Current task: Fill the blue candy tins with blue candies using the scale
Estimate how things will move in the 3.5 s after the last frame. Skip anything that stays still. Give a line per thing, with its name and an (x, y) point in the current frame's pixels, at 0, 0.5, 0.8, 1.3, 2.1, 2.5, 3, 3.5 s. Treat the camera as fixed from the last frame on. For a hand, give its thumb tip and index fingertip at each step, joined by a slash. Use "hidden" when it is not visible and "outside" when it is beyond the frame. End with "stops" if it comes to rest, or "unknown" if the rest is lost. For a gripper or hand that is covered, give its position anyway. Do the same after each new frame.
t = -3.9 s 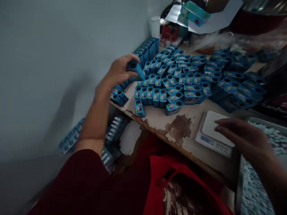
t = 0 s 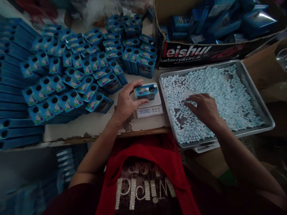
blue candy tin: (146, 92) (146, 92) (146, 92) (147, 91) (147, 90) (146, 92) (185, 96) (155, 88)
left hand: (149, 99)/(141, 82) (135, 98)/(122, 79) (143, 100)/(131, 86) (150, 98)/(144, 81) (153, 82)/(152, 81) (147, 96)/(137, 84) (181, 92)/(187, 95) (153, 93)/(145, 85)
right hand: (185, 102)/(184, 101) (176, 93)/(178, 86) (179, 88)/(180, 86) (178, 90)/(180, 87) (160, 77)/(163, 81) (182, 83)/(177, 92) (185, 92)/(180, 92) (181, 95)/(181, 93)

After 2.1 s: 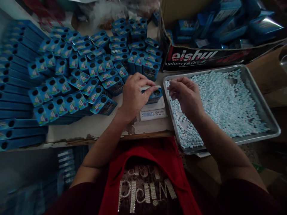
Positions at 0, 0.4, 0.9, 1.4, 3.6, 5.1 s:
blue candy tin: (152, 94) (151, 95) (191, 101) (160, 92) outside hidden
left hand: (158, 86)/(158, 85) (151, 99)/(142, 87) (187, 97)/(193, 100) (158, 97)/(149, 88) outside unknown
right hand: (167, 81)/(169, 86) (188, 88)/(182, 96) (189, 96)/(184, 96) (185, 99)/(185, 97) (141, 102)/(143, 101) (187, 99)/(188, 94)

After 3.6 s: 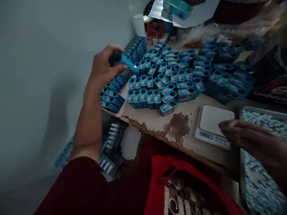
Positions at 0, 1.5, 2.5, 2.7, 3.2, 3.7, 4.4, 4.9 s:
blue candy tin: hidden (224, 116) (224, 116) (224, 116) (224, 116) (228, 117) (123, 76) (123, 79)
blue candy tin: (168, 108) (168, 108) (168, 108) (168, 108) (168, 108) (168, 108) (168, 108) (171, 97)
right hand: (225, 124)/(226, 124) (275, 147)/(286, 143) (234, 116)/(240, 117) (230, 118)/(232, 115) outside (265, 100)/(264, 100) (159, 81)/(157, 82) (176, 99)/(177, 100)

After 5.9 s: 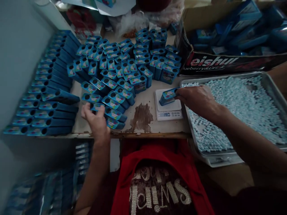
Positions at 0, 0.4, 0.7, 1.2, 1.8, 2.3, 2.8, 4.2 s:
blue candy tin: (169, 97) (171, 96) (171, 96) (171, 96) (171, 96) (171, 96) (196, 94) (174, 96)
row of blue candy tins: (115, 109) (121, 106) stops
handful of blue candies: hidden hidden hidden hidden hidden hidden (224, 105) (210, 107)
right hand: (179, 96)/(179, 98) (207, 96)/(208, 98) (202, 106)/(201, 105) (186, 88)/(180, 91) (176, 87)/(171, 90) (185, 108)/(187, 96) (222, 94)/(219, 102) (206, 102)/(209, 99)

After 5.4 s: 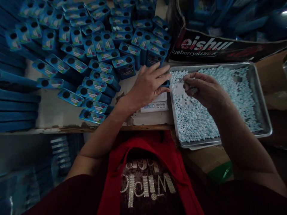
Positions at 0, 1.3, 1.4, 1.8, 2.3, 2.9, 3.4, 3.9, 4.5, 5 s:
blue candy tin: hidden (182, 81) (166, 79) (153, 84) (154, 84) (154, 84) (154, 84) (154, 84) (154, 84) (172, 82)
handful of blue candies: hidden hidden hidden hidden (199, 104) (183, 75) (169, 76) (202, 76) hidden hidden
left hand: (170, 91)/(171, 76) (182, 90)/(175, 76) (171, 90)/(161, 74) (158, 94)/(147, 73) (144, 90)/(133, 70) (147, 92)/(139, 73) (144, 90)/(139, 75) (140, 91)/(130, 74) (148, 87)/(137, 72) (169, 90)/(178, 87)
right hand: (181, 76)/(185, 79) (245, 57)/(239, 58) (223, 73)/(220, 73) (180, 118)/(181, 108) (196, 103)/(197, 100) (170, 83)/(173, 81) (158, 84)/(157, 80) (196, 71)/(204, 67) (180, 77)/(182, 75) (193, 79)/(180, 86)

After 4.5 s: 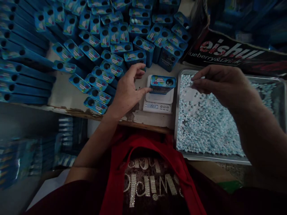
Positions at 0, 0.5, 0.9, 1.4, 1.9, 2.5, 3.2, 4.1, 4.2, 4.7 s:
blue candy tin: (162, 84) (181, 86) (167, 82) (161, 85) (162, 85) (164, 86) (164, 86) (125, 53) (42, 17) (38, 49)
left hand: (154, 87)/(147, 69) (176, 94)/(186, 93) (171, 88)/(165, 76) (160, 95)/(150, 71) (155, 84)/(151, 77) (167, 83)/(161, 81) (139, 73)/(139, 73) (124, 65)/(128, 45) (70, 45)/(37, 0) (49, 48)/(40, 39)
right hand: (190, 83)/(193, 81) (204, 87)/(189, 92) (186, 96)/(188, 92) (179, 78)/(176, 73) (180, 69)/(178, 64) (209, 97)/(217, 89) (190, 95)/(192, 90) (188, 96)/(187, 91) (178, 97)/(177, 93) (138, 92)/(140, 91)

